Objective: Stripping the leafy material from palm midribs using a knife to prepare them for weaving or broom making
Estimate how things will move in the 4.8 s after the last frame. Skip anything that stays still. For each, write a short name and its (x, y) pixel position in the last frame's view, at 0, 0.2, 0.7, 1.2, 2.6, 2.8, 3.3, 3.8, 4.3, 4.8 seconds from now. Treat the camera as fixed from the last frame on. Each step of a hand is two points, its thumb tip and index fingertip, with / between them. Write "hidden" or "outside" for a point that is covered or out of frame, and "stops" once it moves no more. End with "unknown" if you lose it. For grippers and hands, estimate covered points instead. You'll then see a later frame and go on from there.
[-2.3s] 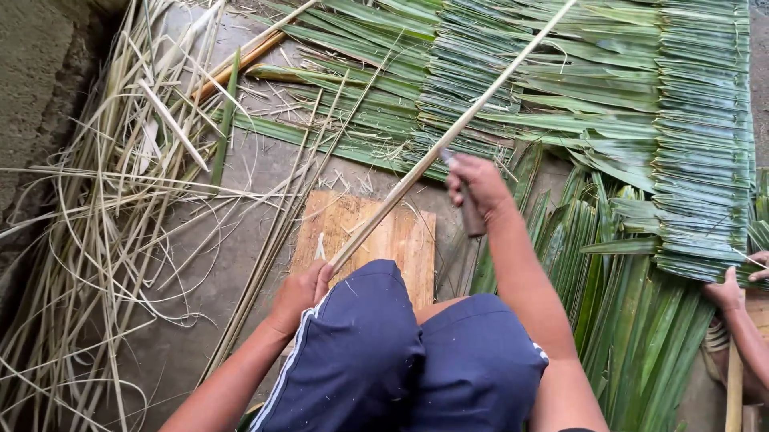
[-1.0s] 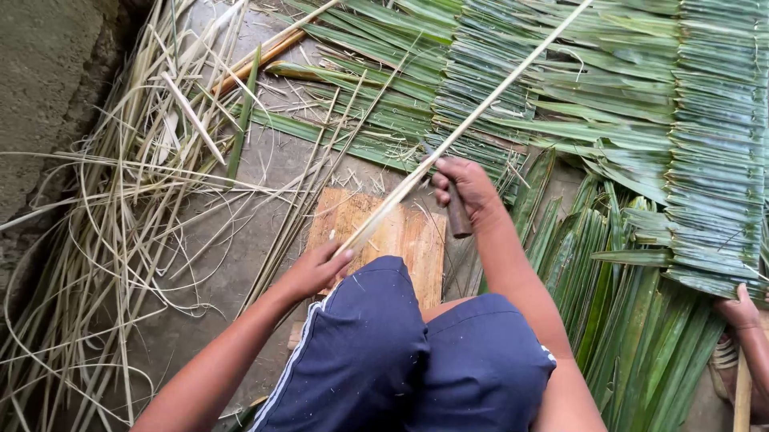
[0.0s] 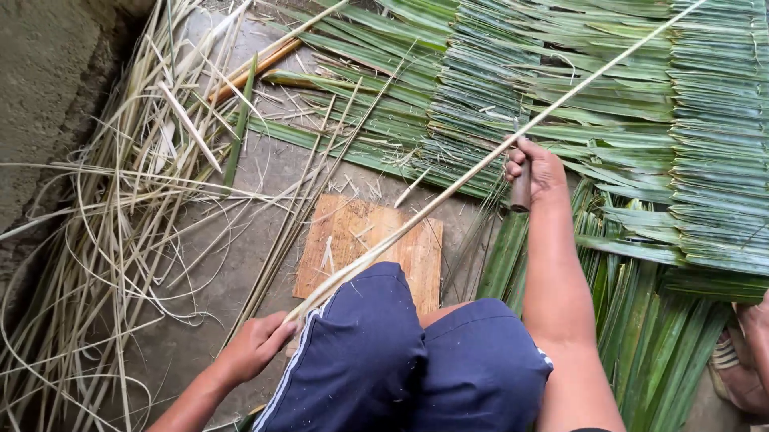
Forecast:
wooden-handled knife: (521, 174) (512, 175) (491, 182) (433, 229) (472, 180) (448, 195) (417, 213) (424, 225) (425, 235) (518, 173)
long palm midrib strip, green on one side: (487, 162) (467, 167) (463, 152) (450, 143) (392, 184) (380, 190) (373, 189) (435, 142) (446, 144) (463, 164)
left hand: (289, 326)/(284, 340) (289, 331)/(285, 346) (333, 288)/(340, 294) (337, 266)/(335, 284) (199, 411)/(204, 397) (182, 407)/(186, 394) (236, 342)/(225, 287) (364, 220)/(369, 229) (363, 230)/(365, 242) (369, 247)/(368, 266)
right hand: (521, 138)/(509, 137) (512, 134)/(499, 131) (486, 138)/(482, 135) (412, 195)/(412, 191) (465, 135)/(461, 134) (437, 153)/(432, 150) (403, 175)/(398, 176) (408, 185)/(403, 184) (398, 206)/(393, 203) (509, 125)/(501, 124)

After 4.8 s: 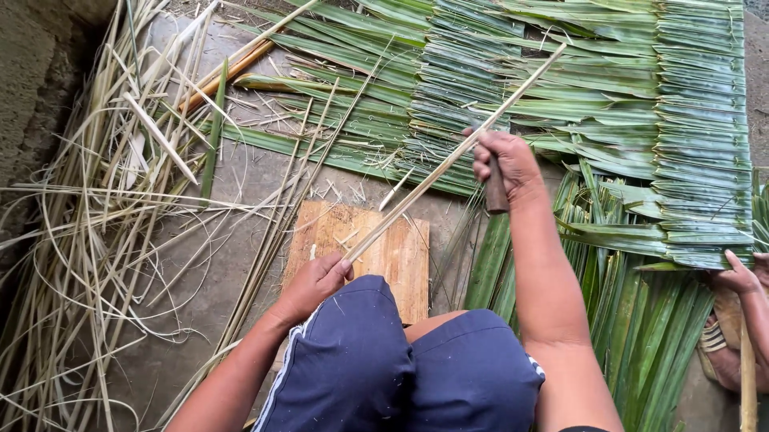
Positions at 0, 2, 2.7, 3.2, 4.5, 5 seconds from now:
wooden-handled knife: (494, 178) (510, 278) (487, 266) (461, 272) (475, 166) (491, 175)
long palm midrib strip, green on one side: (439, 172) (374, 238) (374, 238) (374, 238) (408, 163) (455, 155)
long pale pith strip: hidden (46, 37) (111, 150) stops
left hand: (346, 265)/(347, 284) outside/(39, 60) (175, 352)/(148, 331) (197, 299)/(191, 284) (352, 268)/(347, 243) (369, 251)/(385, 249)
right hand: (480, 130)/(473, 129) (506, 253)/(507, 250) (486, 268)/(478, 266) (464, 256)/(456, 268) (482, 127)/(483, 126) (507, 135)/(493, 136)

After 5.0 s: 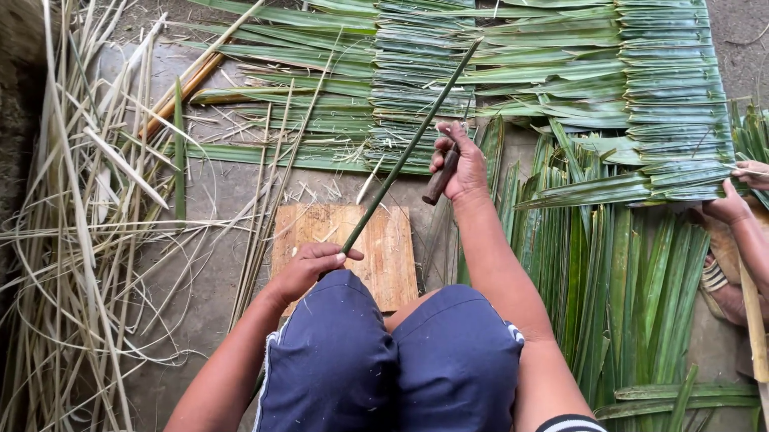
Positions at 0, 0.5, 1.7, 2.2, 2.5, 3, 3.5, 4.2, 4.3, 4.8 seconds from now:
wooden-handled knife: (448, 163) (451, 131) (413, 249) (467, 131) (464, 108) (461, 91) (469, 114) (475, 82) (474, 82) (419, 124)
long palm midrib strip, green on one side: (408, 149) (410, 150) (401, 125) (405, 142) (404, 142) (408, 148) (406, 148) (409, 151) (407, 153) (386, 152)
left hand: (338, 257)/(355, 252) (345, 265)/(357, 260) (352, 209)/(364, 206) (351, 226)/(363, 220) (344, 230)/(359, 228) (347, 234)/(361, 233) (344, 228)/(362, 227) (352, 236)/(359, 225) (352, 238)/(359, 225) (338, 223)/(353, 217)
right hand: (456, 122)/(444, 124) (455, 88)/(454, 85) (413, 254)/(413, 259) (475, 92)/(455, 121) (460, 74)/(457, 101) (460, 65)/(456, 82) (484, 73)/(458, 99) (474, 94)/(480, 125) (475, 92)/(481, 125) (413, 135)/(438, 154)

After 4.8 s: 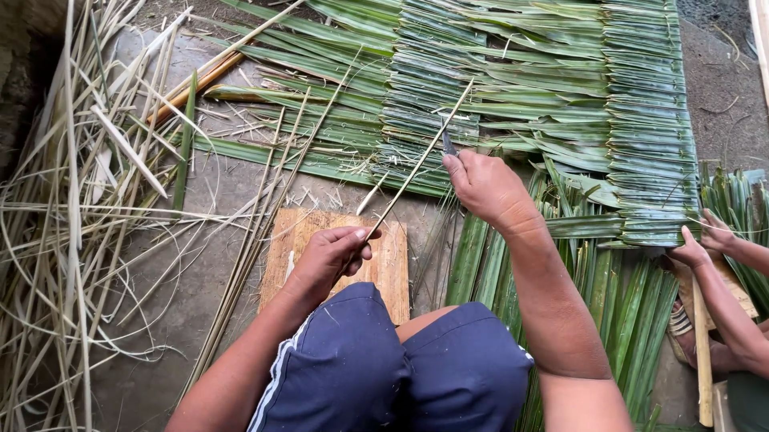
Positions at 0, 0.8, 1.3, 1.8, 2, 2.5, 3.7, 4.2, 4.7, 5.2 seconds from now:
wooden-handled knife: (451, 149) (396, 182) (362, 230) (385, 184) (368, 201) (441, 136) (451, 222) (429, 222) (400, 244) (427, 211)
long palm midrib strip, green on one side: (415, 170) (397, 182) (409, 169) (373, 215) (395, 176) (407, 165) (399, 133) (406, 138) (430, 142) (418, 146)
thin split-off palm strand: hidden hidden hidden hidden hidden hidden (490, 128) (494, 174) stops
left hand: (360, 233)/(373, 229) (334, 258)/(353, 261) (351, 240)/(360, 243) (301, 302)/(309, 295) (321, 267)/(325, 256) (301, 296)/(309, 298) (305, 243)/(308, 241) (311, 247)/(316, 249) (336, 246)/(339, 248) (334, 253)/(337, 255)
right hand: (445, 159)/(463, 179) (400, 197)/(420, 212) (370, 247)/(394, 254) (382, 190)/(397, 211) (364, 210)/(388, 227) (441, 125)/(437, 167) (440, 207)/(443, 240) (424, 224)/(417, 221) (382, 211)/(371, 209) (409, 166)/(399, 169)

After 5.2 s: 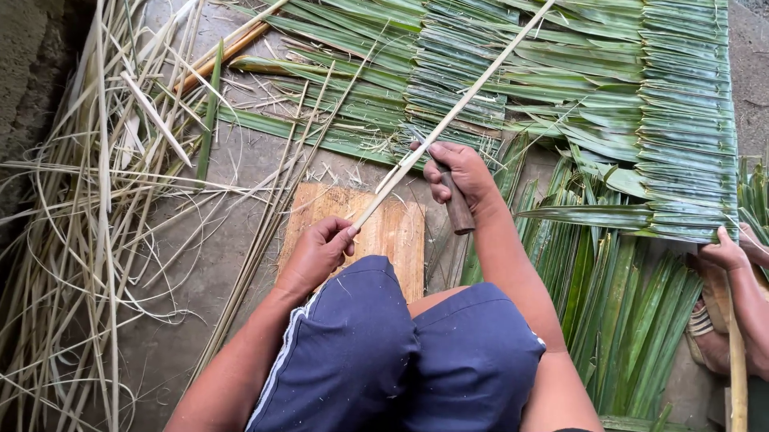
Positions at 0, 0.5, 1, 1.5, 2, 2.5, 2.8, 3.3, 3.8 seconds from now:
wooden-handled knife: (449, 192) (471, 157) (499, 141) (517, 129) (606, 82) (510, 168) (506, 172) (473, 205) (462, 177)
long palm midrib strip, green on one side: (445, 124) (431, 138) (396, 201) (380, 222) (366, 194) (345, 150) (340, 131) (290, 175) (303, 221)
left hand: (352, 229)/(355, 231) (305, 277)/(309, 279) (245, 354)/(254, 358) (226, 377)/(241, 378) (242, 350)/(253, 348) (251, 292)/(261, 291) (253, 289)/(263, 286) (238, 339)/(245, 335) (237, 387)/(234, 380)
right hand: (434, 145)/(424, 147) (462, 110)/(446, 110) (496, 99)/(479, 100) (513, 84)/(495, 84) (604, 9)/(592, 12) (500, 111)/(497, 111) (495, 130)/(490, 125) (475, 180)/(476, 181) (448, 177)/(463, 170)

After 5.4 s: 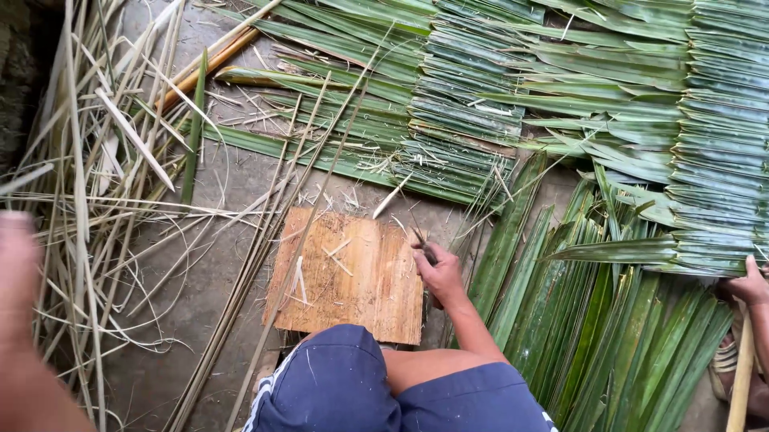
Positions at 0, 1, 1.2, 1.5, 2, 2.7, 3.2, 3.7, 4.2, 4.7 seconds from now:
wooden-handled knife: (429, 256) (457, 258) (458, 254) (460, 262) (450, 267) (430, 316) (437, 318) (452, 322) (294, 354) outside
long palm midrib strip, green on one side: (312, 216) (312, 216) (312, 216) (312, 216) (342, 184) (324, 239) (263, 296) outside outside outside
short pointed pale sliver: (390, 197) (404, 199) (405, 187) (198, 115) hidden hidden hidden hidden hidden hidden
left hand: (7, 215)/(36, 239) (383, 203)/(379, 207) (387, 205)/(380, 202) (235, 148)/(205, 126) (332, 205)/(340, 198) (311, 295)/(311, 265) (269, 312)/(289, 277) (228, 424)/(254, 403) outside outside
right hand: (416, 254)/(413, 248) (445, 250)/(447, 242) (448, 248)/(449, 242) (450, 257)/(450, 251) (441, 268)/(444, 272) (475, 305)/(444, 305) (481, 377)/(452, 383) (435, 287)/(433, 290) (296, 358)/(297, 371) outside

